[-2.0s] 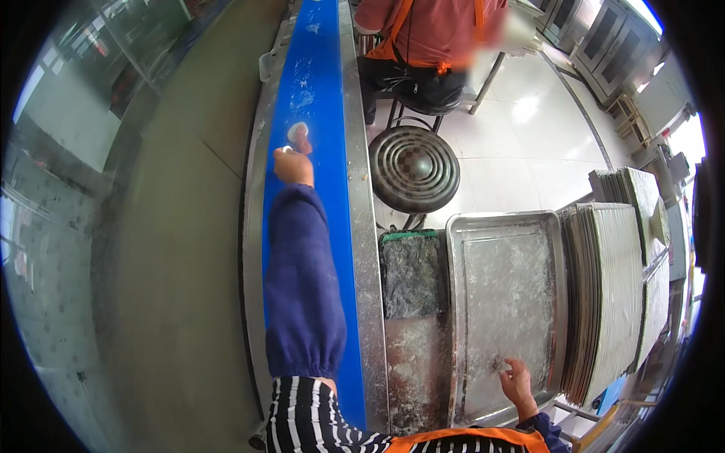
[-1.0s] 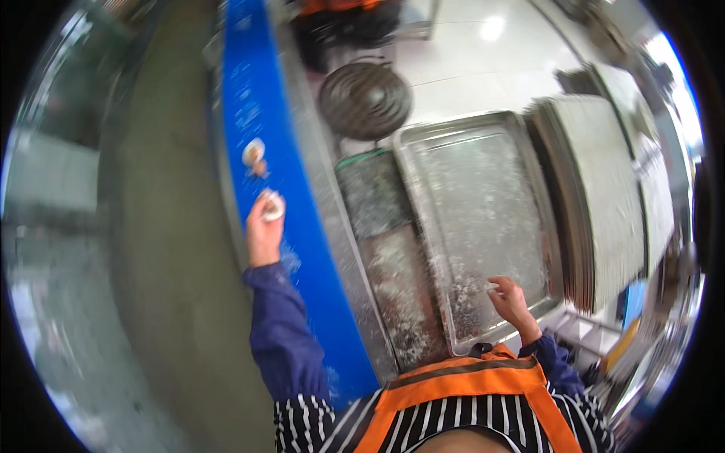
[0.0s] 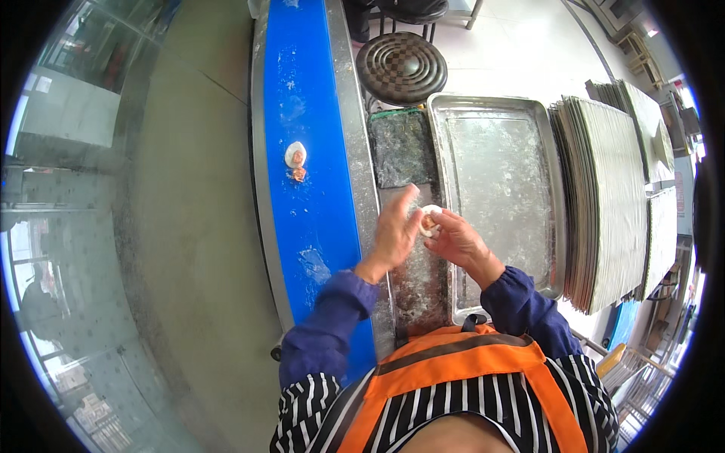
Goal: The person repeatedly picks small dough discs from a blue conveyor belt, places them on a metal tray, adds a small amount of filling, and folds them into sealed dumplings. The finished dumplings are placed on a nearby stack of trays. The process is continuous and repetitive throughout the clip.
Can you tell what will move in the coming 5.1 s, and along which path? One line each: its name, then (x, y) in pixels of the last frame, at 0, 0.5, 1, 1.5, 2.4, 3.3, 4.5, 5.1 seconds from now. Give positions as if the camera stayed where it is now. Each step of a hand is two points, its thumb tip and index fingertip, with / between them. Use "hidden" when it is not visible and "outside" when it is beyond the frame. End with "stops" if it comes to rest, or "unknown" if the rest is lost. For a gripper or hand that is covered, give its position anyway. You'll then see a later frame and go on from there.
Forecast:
white dough dumpling with filling: (431, 221) (469, 244) (480, 259) (489, 265) (490, 275) (486, 290) (490, 298) (495, 295)
white dough dumpling with filling: (296, 156) (304, 187) (402, 220) (416, 260) (476, 280) stops
left hand: (418, 210)/(410, 190) (304, 193)/(292, 190) (393, 207)/(395, 205) (403, 248)/(402, 242) (421, 254)/(424, 244) (491, 293)/(486, 278) (493, 299)/(487, 285) (494, 295)/(490, 279)
right hand: (435, 212)/(424, 210) (475, 236)/(467, 237) (487, 251)/(479, 252) (493, 260)/(486, 257) (492, 273)/(485, 271) (498, 294)/(487, 279) (503, 299)/(502, 295) (512, 296)/(514, 295)

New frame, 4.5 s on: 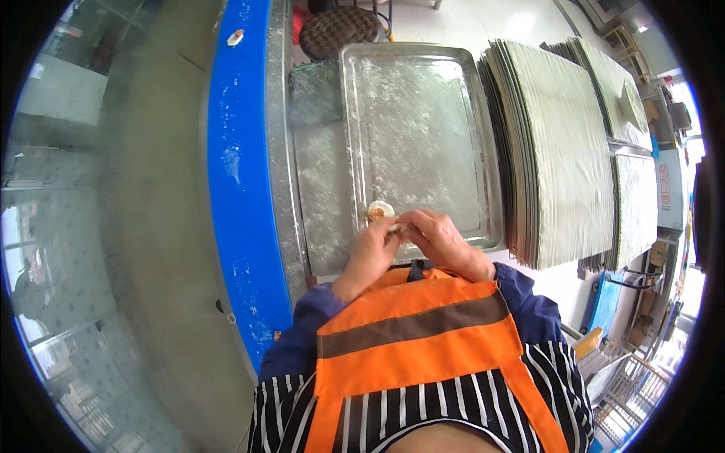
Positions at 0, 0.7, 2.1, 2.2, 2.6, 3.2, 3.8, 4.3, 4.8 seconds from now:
left hand: (401, 234)/(395, 219) (400, 228)/(396, 212) (394, 230)/(392, 201) (396, 231)/(394, 199) (376, 208)/(405, 213) (376, 207)/(401, 222) (378, 203)/(403, 227) (384, 202)/(403, 223) (384, 203)/(402, 223)

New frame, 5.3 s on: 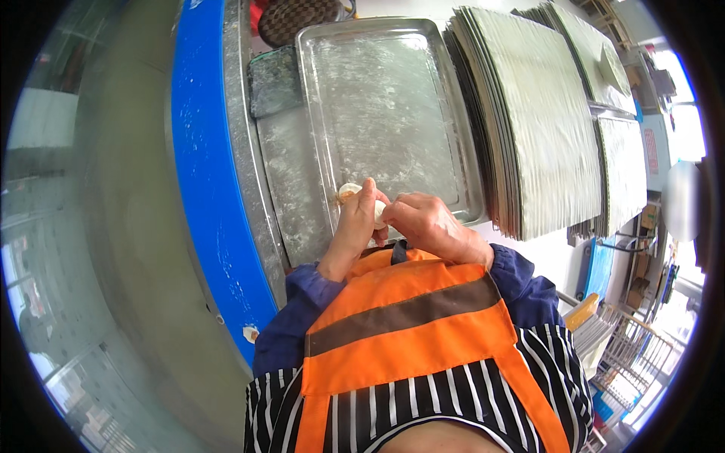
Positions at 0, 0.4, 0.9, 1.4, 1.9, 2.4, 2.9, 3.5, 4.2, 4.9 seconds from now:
white dough dumpling with filling: (379, 214) (410, 209) (542, 207) (587, 202) (594, 208) (597, 191) stops
white dough dumpling with filling: (349, 194) (349, 194) (349, 194) (349, 194) (349, 194) (348, 185) (342, 178) (458, 174) (503, 207) (534, 274)
left hand: (364, 179)/(387, 202) (393, 165)/(422, 182) (383, 160)/(398, 177) (346, 173)/(358, 188) (333, 185)/(340, 188) (345, 188)/(352, 173) (345, 182)/(346, 171) (475, 196)/(477, 180) (506, 216)/(512, 204) (552, 284)/(560, 280)
right hand: (394, 226)/(389, 219) (406, 227)/(417, 189) (537, 206)/(551, 199) (586, 200)/(592, 201) (590, 205)/(596, 205) (534, 172)/(544, 157) (426, 178)/(429, 160) (476, 169)/(457, 170) (525, 214)/(511, 208) (541, 282)/(537, 274)

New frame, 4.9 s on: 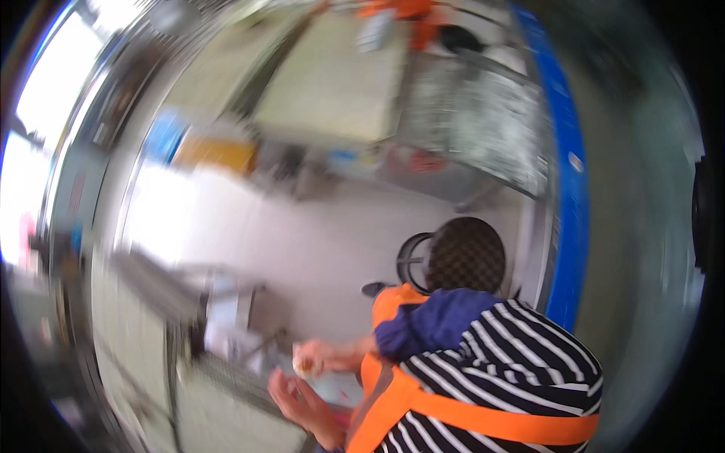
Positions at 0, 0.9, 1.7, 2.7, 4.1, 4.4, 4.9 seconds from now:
white dough dumpling with filling: (304, 365) outside outside outside outside stops
left hand: (295, 380)/(278, 372) outside outside outside outside outside outside
right hand: (296, 354)/(300, 364) outside outside outside outside stops

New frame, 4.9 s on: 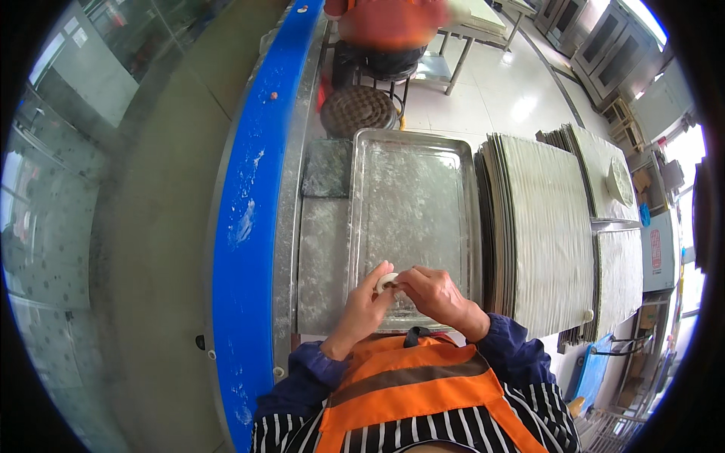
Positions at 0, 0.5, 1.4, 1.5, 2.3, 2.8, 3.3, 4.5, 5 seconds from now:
white dough dumpling with filling: (386, 282) (382, 285) (381, 291) (381, 291) (383, 292) (389, 293) (380, 285) (386, 280) (419, 276)
left hand: (388, 288)/(389, 265) (381, 284)/(381, 257) (367, 264)/(389, 283) (368, 264)/(390, 284) (372, 266)/(391, 288) (375, 264)/(399, 282) (362, 258)/(388, 277) (383, 242)/(394, 277) (421, 239)/(444, 261)
right hand: (402, 289)/(401, 283) (399, 290)/(394, 285) (395, 295)/(384, 287) (394, 295)/(385, 290) (395, 297)/(389, 291) (394, 293)/(392, 289) (393, 287)/(391, 282) (399, 286)/(395, 277) (419, 295)/(430, 271)

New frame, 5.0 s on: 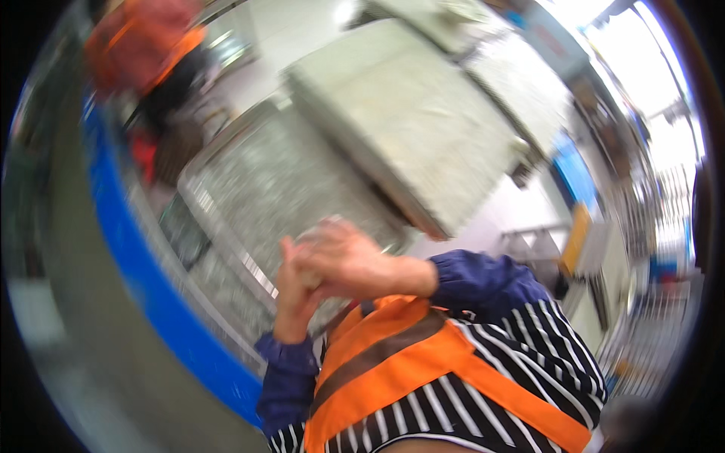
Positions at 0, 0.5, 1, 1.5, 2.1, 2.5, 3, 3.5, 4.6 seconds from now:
white dough dumpling with filling: (309, 272) (356, 239) (376, 226) (494, 163) (493, 163) (493, 163) (493, 163) (493, 162) (508, 167)
left hand: (282, 237)/(323, 234) (339, 196)/(373, 224) (364, 182)/(395, 204) (379, 182)/(401, 201) (366, 195)/(384, 209) (368, 200)/(382, 210) (369, 205)/(379, 211) (364, 209)/(372, 213) (354, 211)/(362, 213)
right hand: (321, 294)/(306, 271) (374, 245)/(372, 238) (392, 237)/(390, 199) (485, 163)/(496, 156) (506, 154)/(515, 148) (510, 145)/(513, 142) (504, 147)/(510, 144) (493, 164)/(498, 151) (522, 154)/(527, 148)

